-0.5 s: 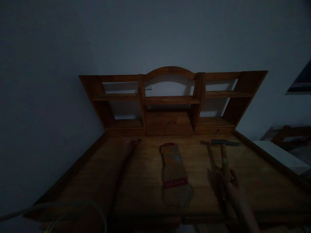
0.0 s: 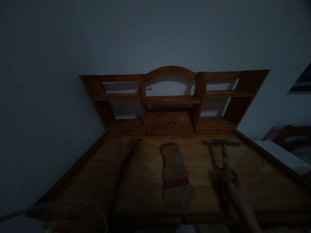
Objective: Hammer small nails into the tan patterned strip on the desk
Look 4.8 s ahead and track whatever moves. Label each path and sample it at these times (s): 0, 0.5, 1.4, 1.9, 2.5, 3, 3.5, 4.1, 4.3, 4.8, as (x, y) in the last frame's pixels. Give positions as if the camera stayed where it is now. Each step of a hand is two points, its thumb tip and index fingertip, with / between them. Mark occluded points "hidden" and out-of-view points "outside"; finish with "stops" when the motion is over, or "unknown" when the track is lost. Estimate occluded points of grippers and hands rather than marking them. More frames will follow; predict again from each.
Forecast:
wooden-handled hammer: (225, 161) (225, 161) (225, 161) (225, 161) (226, 161) (225, 161) (223, 160) (194, 127) (182, 131) (178, 137)
small metal nail: hidden hidden hidden hidden hidden (148, 135) (165, 142) (170, 148) stops
right hand: (217, 174)/(222, 171) (218, 173)/(221, 170) (219, 172)/(221, 170) (218, 173)/(221, 170) (219, 173)/(221, 171) (219, 173)/(220, 170) (218, 172)/(221, 170) (191, 138)/(193, 142) (182, 139)/(183, 144) (179, 145)/(179, 149)

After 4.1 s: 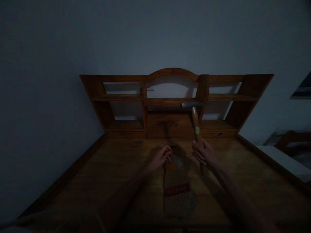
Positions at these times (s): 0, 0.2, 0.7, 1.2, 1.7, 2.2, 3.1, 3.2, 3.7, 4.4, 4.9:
wooden-handled hammer: (197, 131) (184, 135) (180, 141) (176, 146) (176, 146) (176, 146) (185, 138) (187, 137) (184, 138) (186, 137) (186, 140)
small metal nail: (171, 152) (171, 152) (170, 150) (166, 147) (167, 148) stops
left hand: (171, 151)/(172, 153) (171, 151)/(172, 153) (172, 152)/(171, 153) (165, 145)/(163, 146) (166, 146)/(165, 147) (168, 147)/(167, 148) stops
right hand: (194, 143)/(196, 147) (184, 143)/(185, 148) (180, 149)/(181, 154) (177, 152)/(181, 159) (177, 152)/(178, 158) (176, 153)/(175, 155) (184, 148)/(184, 151) (185, 147)/(186, 150) (183, 152)/(183, 146) (186, 147)/(185, 146) (187, 147)/(186, 149)

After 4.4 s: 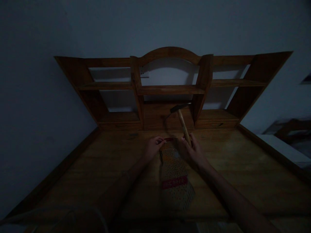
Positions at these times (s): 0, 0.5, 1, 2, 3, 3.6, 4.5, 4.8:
wooden-handled hammer: (185, 129) (184, 132) (183, 141) (179, 145) (180, 147) (180, 149) (181, 147) (180, 152)
right hand: (184, 139)/(184, 138) (185, 140)/(184, 141) (190, 153)/(187, 151) (185, 159)/(182, 156) (186, 160)/(183, 157) (186, 162)/(183, 159) (187, 161)/(184, 157) (187, 165)/(183, 162)

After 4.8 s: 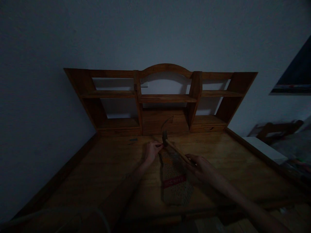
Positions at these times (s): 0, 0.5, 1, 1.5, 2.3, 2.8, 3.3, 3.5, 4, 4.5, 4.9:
wooden-handled hammer: (179, 152) (179, 151) (179, 150) (178, 152) (179, 149) (198, 151) (199, 156) (194, 153) (185, 145) (177, 152) (177, 151)
right hand: (185, 163)/(182, 162) (185, 161)/(180, 158) (185, 161)/(180, 159) (185, 163)/(180, 161) (186, 160)/(181, 159) (203, 164)/(198, 162) (204, 168)/(199, 165) (199, 165)/(194, 161) (191, 158)/(185, 152) (182, 163)/(177, 157) (181, 163)/(177, 157)

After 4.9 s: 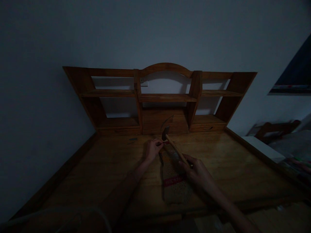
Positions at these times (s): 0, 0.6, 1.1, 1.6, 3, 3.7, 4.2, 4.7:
wooden-handled hammer: (177, 150) (177, 151) (178, 150) (178, 150) (177, 151) (177, 150) (203, 155) (209, 159)
left hand: (163, 144)/(164, 145) (163, 144)/(164, 145) (164, 144)/(164, 145) (164, 145)/(164, 145) (164, 145)/(164, 146) (164, 145)/(164, 146) (163, 143)/(167, 138) (159, 144)/(166, 142)
right hand: (182, 162)/(177, 156) (182, 162)/(177, 156) (182, 161)/(177, 156) (182, 162)/(177, 156) (181, 162)/(176, 156) (181, 161)/(176, 153) (207, 165)/(202, 160) (213, 172)/(208, 167)

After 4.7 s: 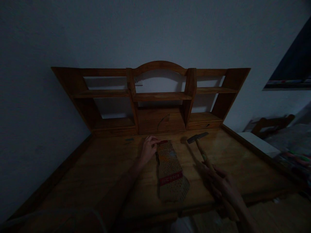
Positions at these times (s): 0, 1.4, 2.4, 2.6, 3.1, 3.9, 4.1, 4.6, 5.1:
small metal nail: hidden hidden hidden hidden (130, 142) (159, 138) (161, 141) (161, 143) (161, 143)

